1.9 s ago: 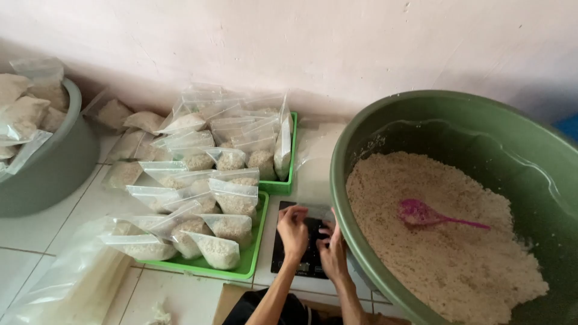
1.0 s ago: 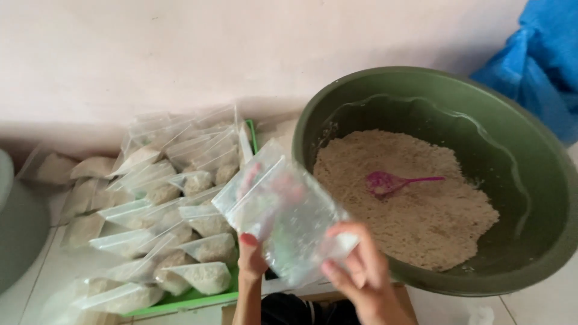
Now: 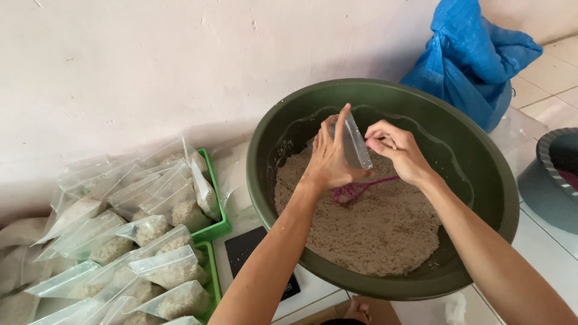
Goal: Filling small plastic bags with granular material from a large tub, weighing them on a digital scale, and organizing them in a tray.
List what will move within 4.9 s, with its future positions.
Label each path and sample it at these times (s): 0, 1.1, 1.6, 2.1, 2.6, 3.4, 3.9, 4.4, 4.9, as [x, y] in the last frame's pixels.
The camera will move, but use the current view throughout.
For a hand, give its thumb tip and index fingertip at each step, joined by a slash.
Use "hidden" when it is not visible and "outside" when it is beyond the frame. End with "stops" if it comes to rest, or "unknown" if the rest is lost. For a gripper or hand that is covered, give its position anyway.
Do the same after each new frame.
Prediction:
clear zip plastic bag: [352, 144] [339, 155] [353, 155] [344, 149] [352, 148] [349, 154] [327, 153] [320, 143] [328, 144]
magenta plastic scoop: [357, 189] [357, 189] [357, 189] [357, 189] [357, 189] [357, 189] [357, 189] [340, 185] [340, 195]
left hand: [373, 175]/[346, 105] [362, 191]/[365, 124] [366, 158]/[354, 133] [353, 152]/[345, 158] [351, 161]/[339, 167] [361, 183]/[362, 122] [339, 165]/[338, 137] [337, 156]/[324, 122] [346, 165]/[335, 119]
right hand: [369, 141]/[364, 138] [362, 159]/[360, 140] [365, 157]/[356, 141] [361, 157]/[353, 140] [372, 152]/[370, 143] [364, 152]/[364, 160] [373, 187]/[373, 181] [359, 186]/[362, 181] [322, 189]/[328, 182]

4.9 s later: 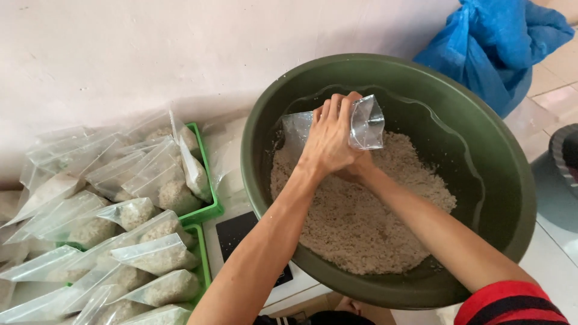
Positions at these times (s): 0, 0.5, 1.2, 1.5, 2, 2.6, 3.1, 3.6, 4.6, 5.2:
clear zip plastic bag: [343, 126] [341, 131] [355, 145] [361, 143] [356, 133] [356, 133] [359, 134] [358, 139] [358, 129] [357, 131]
magenta plastic scoop: [355, 182] [358, 204] [463, 130] [432, 117] [414, 160] [380, 212] [427, 170] [478, 83] [450, 174] [435, 201]
left hand: [362, 150]/[355, 99] [354, 154]/[354, 104] [366, 172]/[361, 117] [370, 173]/[361, 125] [369, 156]/[351, 117] [365, 155]/[349, 117] [366, 152]/[350, 114] [371, 164]/[353, 119] [368, 155]/[352, 114] [365, 153]/[352, 115]
right hand: [329, 172]/[335, 166] [357, 197]/[364, 200] [456, 134]/[467, 147] [418, 127]/[426, 134] [419, 157]/[424, 157] [370, 213]/[383, 212] [433, 177]/[443, 188] [434, 114]/[463, 123] [428, 172]/[430, 175] [418, 196]/[422, 202]

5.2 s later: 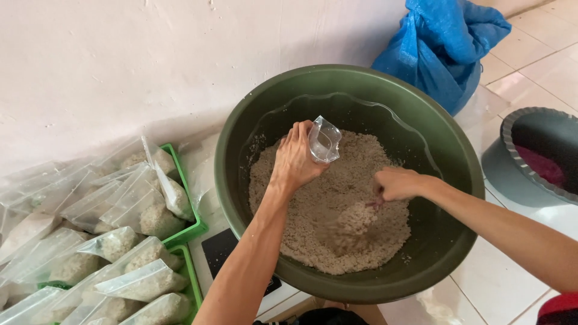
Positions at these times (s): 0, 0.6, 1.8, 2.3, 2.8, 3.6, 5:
clear zip plastic bag: [320, 143] [327, 149] [294, 126] [296, 130] [308, 143] stops
magenta plastic scoop: [365, 212] [381, 140] [314, 215] [329, 201] [365, 128] [328, 116] [316, 190]
left hand: [329, 163]/[313, 128] [332, 167]/[319, 134] [310, 135]/[280, 112] [311, 143]/[281, 119] [316, 151]/[294, 131] [322, 159]/[296, 132] [333, 146]/[305, 117]
right hand: [383, 198]/[387, 203] [414, 127]/[427, 137] [331, 203]/[338, 203] [347, 188]/[350, 191] [392, 128]/[404, 144] [353, 123]/[365, 132] [302, 198]/[294, 155]

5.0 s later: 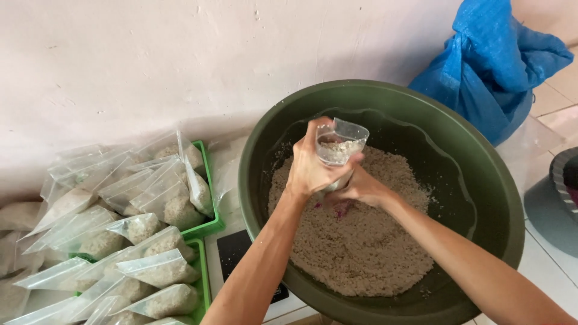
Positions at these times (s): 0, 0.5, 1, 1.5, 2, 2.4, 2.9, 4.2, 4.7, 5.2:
clear zip plastic bag: [339, 153] [386, 129] [372, 142] [377, 138] [370, 143] [369, 132] [379, 119] [259, 148] [200, 238] [241, 246]
left hand: [362, 157]/[336, 126] [362, 186]/[352, 133] [365, 186]/[351, 123] [371, 193]/[356, 125] [365, 185]/[351, 132] [357, 195]/[345, 171] [366, 180]/[339, 116] [257, 219]/[231, 165] [223, 274]/[196, 243] [250, 265]/[227, 244]
right hand: [323, 206]/[319, 162] [362, 170]/[359, 121] [364, 181]/[356, 140] [360, 178]/[353, 139] [355, 176]/[355, 140] [354, 164]/[356, 132] [358, 143]/[366, 122] [265, 220]/[274, 144] [217, 279]/[210, 236] [245, 270]/[251, 247]

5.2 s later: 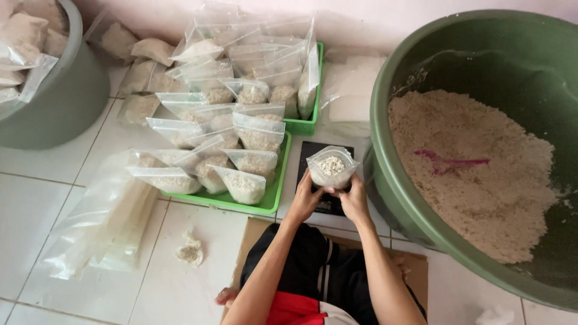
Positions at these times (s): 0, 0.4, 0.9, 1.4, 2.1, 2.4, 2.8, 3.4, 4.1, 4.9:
clear zip plastic bag: [331, 169] [335, 174] [335, 175] [337, 164] [342, 168] [342, 169] [345, 168] [339, 161] [322, 180] [344, 175]
left hand: [336, 188]/[320, 161] [336, 193]/[315, 161] [333, 191]/[314, 166] [307, 181]/[311, 174] [312, 184]/[314, 178] [311, 183]/[315, 179] [312, 183]/[316, 184] [321, 186]/[314, 181] [322, 186]/[320, 171] [316, 184]/[307, 169]

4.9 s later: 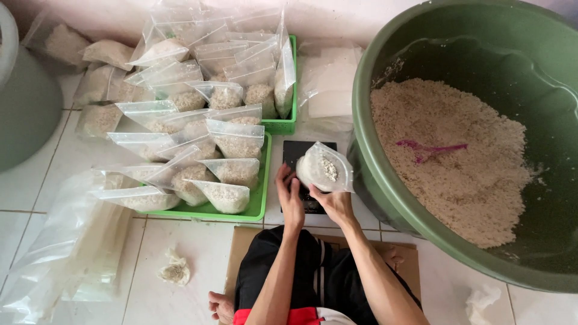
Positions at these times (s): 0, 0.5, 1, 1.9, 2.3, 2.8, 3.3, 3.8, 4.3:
clear zip plastic bag: [323, 169] [320, 166] [321, 164] [326, 166] [320, 173] [312, 187] [311, 189] [317, 161] [321, 153]
left hand: [295, 180]/[285, 165] [305, 185]/[287, 170] [301, 188]/[285, 173] [306, 200]/[303, 165] [298, 196]/[298, 167] [301, 190]/[294, 166] [308, 189]/[294, 170] [302, 187]/[294, 163] [300, 179]/[288, 167]
right hand: [308, 190]/[323, 169] [305, 191]/[322, 168] [310, 181]/[322, 163] [310, 188]/[328, 158] [305, 193]/[319, 155] [307, 206]/[315, 160] [309, 198]/[313, 165] [316, 175]/[324, 158] [323, 167]/[329, 151]

